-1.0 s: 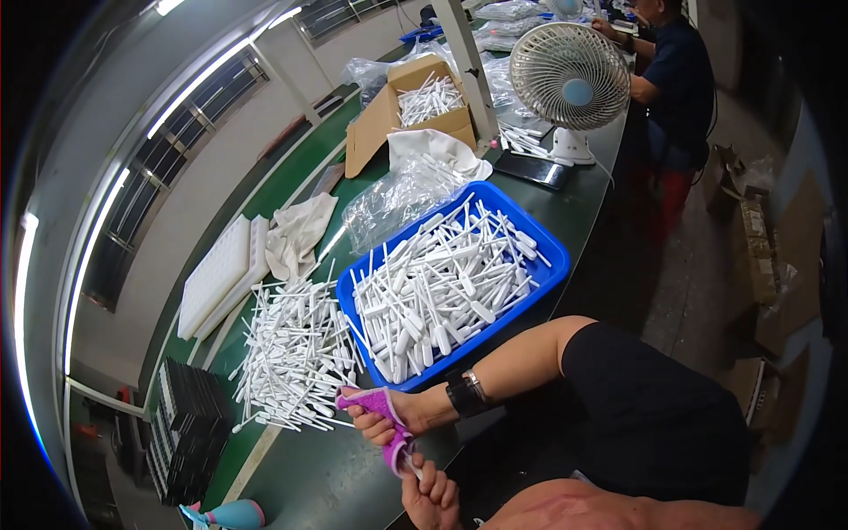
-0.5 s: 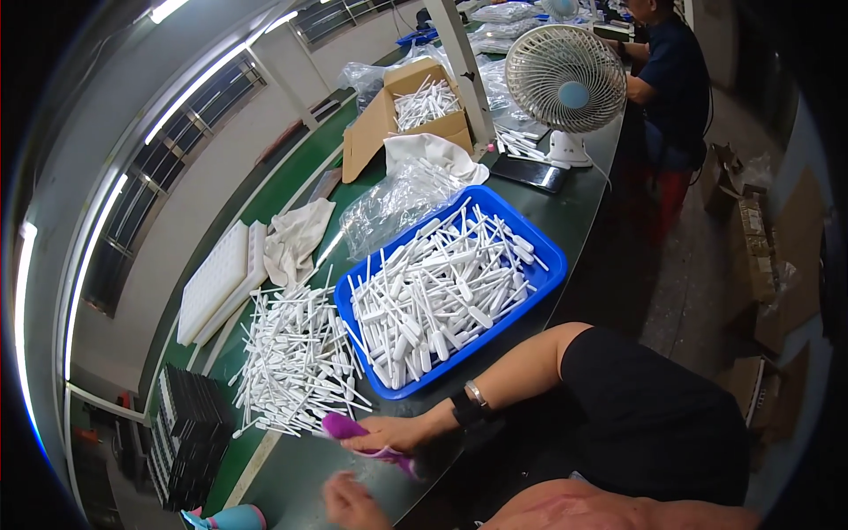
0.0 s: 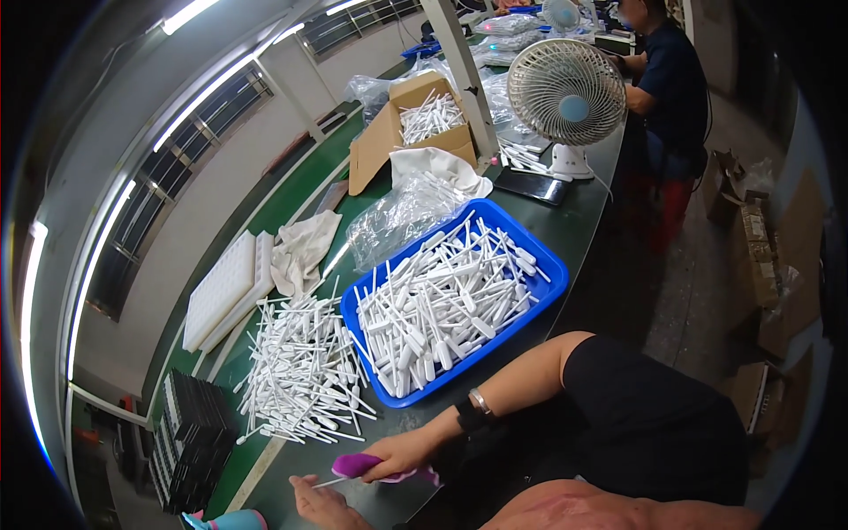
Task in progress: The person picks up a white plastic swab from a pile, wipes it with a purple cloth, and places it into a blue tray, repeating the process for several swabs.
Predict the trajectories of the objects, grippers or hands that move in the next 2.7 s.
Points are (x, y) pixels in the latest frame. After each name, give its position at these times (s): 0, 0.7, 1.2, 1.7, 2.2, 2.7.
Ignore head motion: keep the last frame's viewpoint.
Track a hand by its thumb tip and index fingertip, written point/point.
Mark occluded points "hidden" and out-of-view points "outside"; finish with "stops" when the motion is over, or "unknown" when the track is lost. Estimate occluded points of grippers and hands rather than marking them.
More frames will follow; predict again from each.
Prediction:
purple cloth: (368, 466) (365, 457) (415, 460) (394, 449) (393, 449) (388, 435)
white plastic swab: (325, 484) (300, 463) hidden hidden hidden hidden
white plastic swab: (249, 435) (249, 435) (249, 435) (247, 436) (230, 435) (314, 461)
left hand: (293, 478)/(316, 480) (302, 456)/(323, 461) (375, 315)/(387, 320) (240, 445)/(239, 440) (247, 452)/(247, 450) (306, 452)/(317, 442)
right hand: (362, 482)/(373, 481) (363, 470)/(366, 469) (375, 456)/(381, 469) (362, 431)/(371, 459) (361, 434)/(370, 460) (357, 417)/(361, 444)

